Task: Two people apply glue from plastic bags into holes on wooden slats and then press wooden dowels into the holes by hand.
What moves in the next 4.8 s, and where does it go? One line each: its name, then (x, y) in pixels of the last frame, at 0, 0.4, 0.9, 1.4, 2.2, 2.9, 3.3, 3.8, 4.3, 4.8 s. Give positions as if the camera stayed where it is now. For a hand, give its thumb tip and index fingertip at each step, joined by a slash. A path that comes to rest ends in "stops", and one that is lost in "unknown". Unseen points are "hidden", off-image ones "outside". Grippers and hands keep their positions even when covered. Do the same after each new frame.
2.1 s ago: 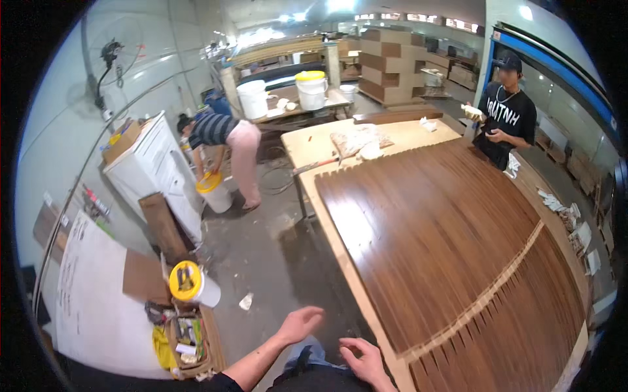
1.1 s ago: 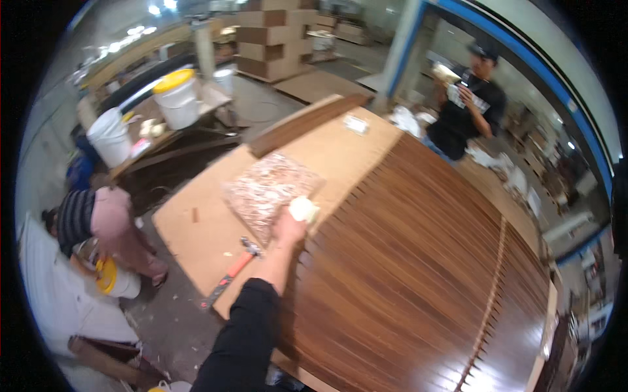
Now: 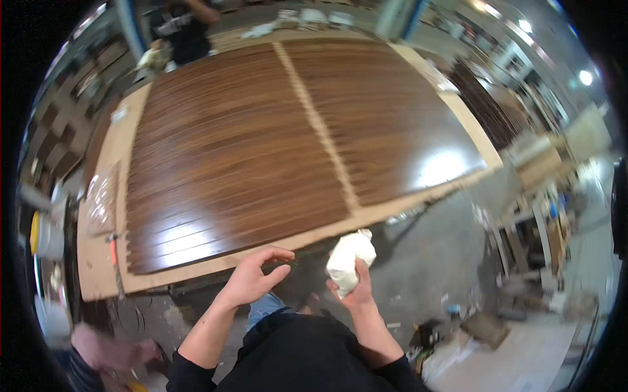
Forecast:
knotted plastic bag of cream glue: (349, 260) (398, 278) (397, 274) (398, 271) (400, 272) (393, 271) (396, 267) (388, 268) (409, 265) (329, 245)
left hand: (288, 270)/(291, 255) (373, 285)/(379, 270) (369, 267)/(373, 265) (366, 265)/(372, 258) (370, 270)/(372, 257) (356, 257)/(354, 250) (358, 264)/(358, 252) (349, 255)/(351, 248) (303, 242)/(307, 237) (199, 252)/(203, 236)
right hand: (362, 260)/(343, 249) (406, 279)/(394, 263) (398, 276)/(387, 262) (400, 276)/(390, 261) (405, 280)/(393, 264) (403, 278)/(390, 261) (390, 280)/(395, 260) (395, 280)/(387, 258) (433, 271)/(420, 243) (356, 247)/(340, 219)

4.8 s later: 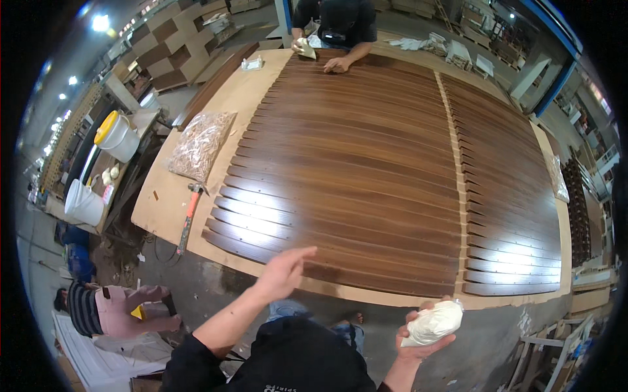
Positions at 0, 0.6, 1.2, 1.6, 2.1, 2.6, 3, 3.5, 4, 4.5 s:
knotted plastic bag of cream glue: (433, 323) (271, 275) (264, 271) (261, 269) (265, 270) (264, 252) (264, 252) (270, 237) (271, 236) (274, 222)
left hand: (300, 264)/(312, 249) (258, 208)/(261, 187) stops
right hand: (452, 335)/(450, 300) (261, 273)/(290, 270) (253, 266)/(276, 267) (250, 265)/(271, 266) (251, 264)/(282, 267) (254, 250)/(273, 247) (254, 250)/(272, 248) (262, 236)/(279, 232) (263, 235)/(281, 230) (267, 220)/(285, 215)

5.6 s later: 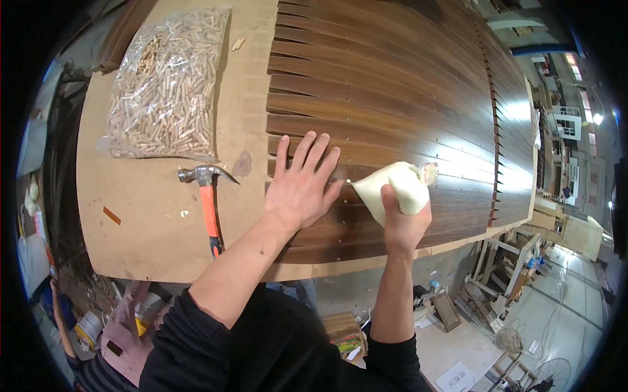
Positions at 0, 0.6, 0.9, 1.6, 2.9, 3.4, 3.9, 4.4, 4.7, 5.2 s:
knotted plastic bag of cream glue: (394, 189) (392, 165) (401, 177) (404, 173) (399, 133) (386, 124) (395, 107) (398, 103) (391, 87) (393, 86)
left hand: (338, 182)/(334, 149) (338, 183)/(334, 151) (340, 183)/(336, 152) (316, 121)/(315, 87) (323, 124)/(318, 89) (322, 123)/(320, 88) unknown
right hand: (385, 185)/(404, 172) (382, 161)/(400, 150) (399, 171)/(415, 165) (424, 174)/(408, 157) (393, 129)/(408, 120) (376, 124)/(393, 111) (386, 101)/(402, 95) (390, 99)/(408, 89) (383, 80)/(400, 75) (381, 79)/(398, 74)

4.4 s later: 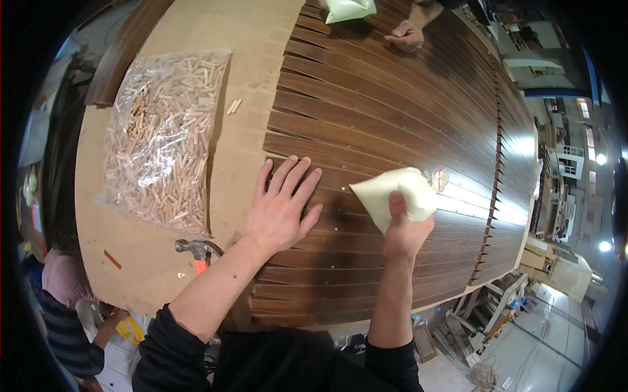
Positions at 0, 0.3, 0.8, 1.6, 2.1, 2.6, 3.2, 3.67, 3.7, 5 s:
knotted plastic bag of cream glue: (394, 195) (390, 175) (393, 175) (391, 152) (396, 129) (407, 119) (397, 111) (400, 95) (400, 95) (444, 304)
right hand: (387, 192)/(408, 177) (383, 170)/(404, 159) (382, 169)/(402, 158) (383, 145)/(401, 137) (388, 121)/(403, 115) (403, 108)/(415, 105) (394, 101)/(408, 97) (397, 84)/(409, 82) (396, 84)/(408, 82) (460, 313)/(465, 286)

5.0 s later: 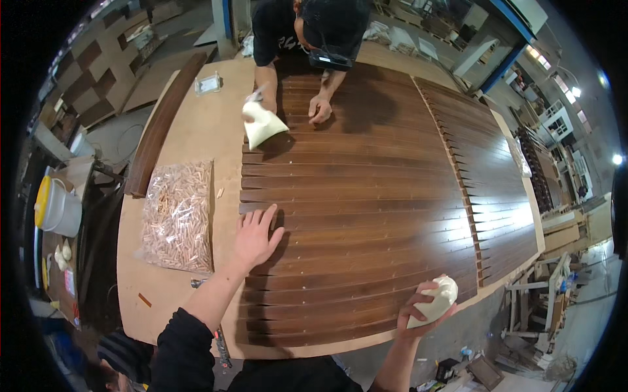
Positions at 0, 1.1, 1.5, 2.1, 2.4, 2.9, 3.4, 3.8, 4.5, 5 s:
knotted plastic bag of cream glue: (433, 302) (407, 247) (407, 324) (381, 344) (381, 343) (389, 339) (378, 327) (385, 324) (384, 313) (379, 302)
left hand: (280, 231)/(272, 206) (271, 218)/(264, 195) (345, 289)/(348, 262) (348, 290)/(350, 264) (348, 290)/(349, 263) (349, 291)/(349, 264) (349, 291)/(350, 264) (349, 292)/(350, 264) (346, 285)/(349, 259) (326, 259)/(328, 234)
right hand: (456, 304)/(446, 276) (432, 249)/(410, 226) (426, 326)/(412, 309) (375, 346)/(386, 335) (373, 345)/(385, 335) (381, 342)/(394, 330) (368, 331)/(381, 319) (374, 328)/(388, 317) (374, 316)/(389, 304) (369, 303)/(383, 292)

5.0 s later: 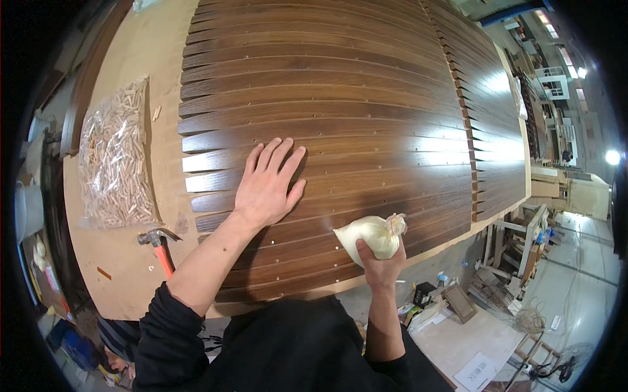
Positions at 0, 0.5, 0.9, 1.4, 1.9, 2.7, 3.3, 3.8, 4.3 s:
knotted plastic bag of cream glue: (369, 238) (374, 224) (368, 219) (373, 201) (376, 197) (369, 177) (361, 157) (368, 138) (362, 135)
right hand: (356, 240)/(373, 224) (366, 226)/(384, 210) (356, 222)/(374, 205) (361, 203)/(380, 185) (363, 198)/(383, 181) (357, 179)/(374, 162) (349, 159)/(368, 142) (358, 138)/(377, 122) (352, 134)/(369, 120)

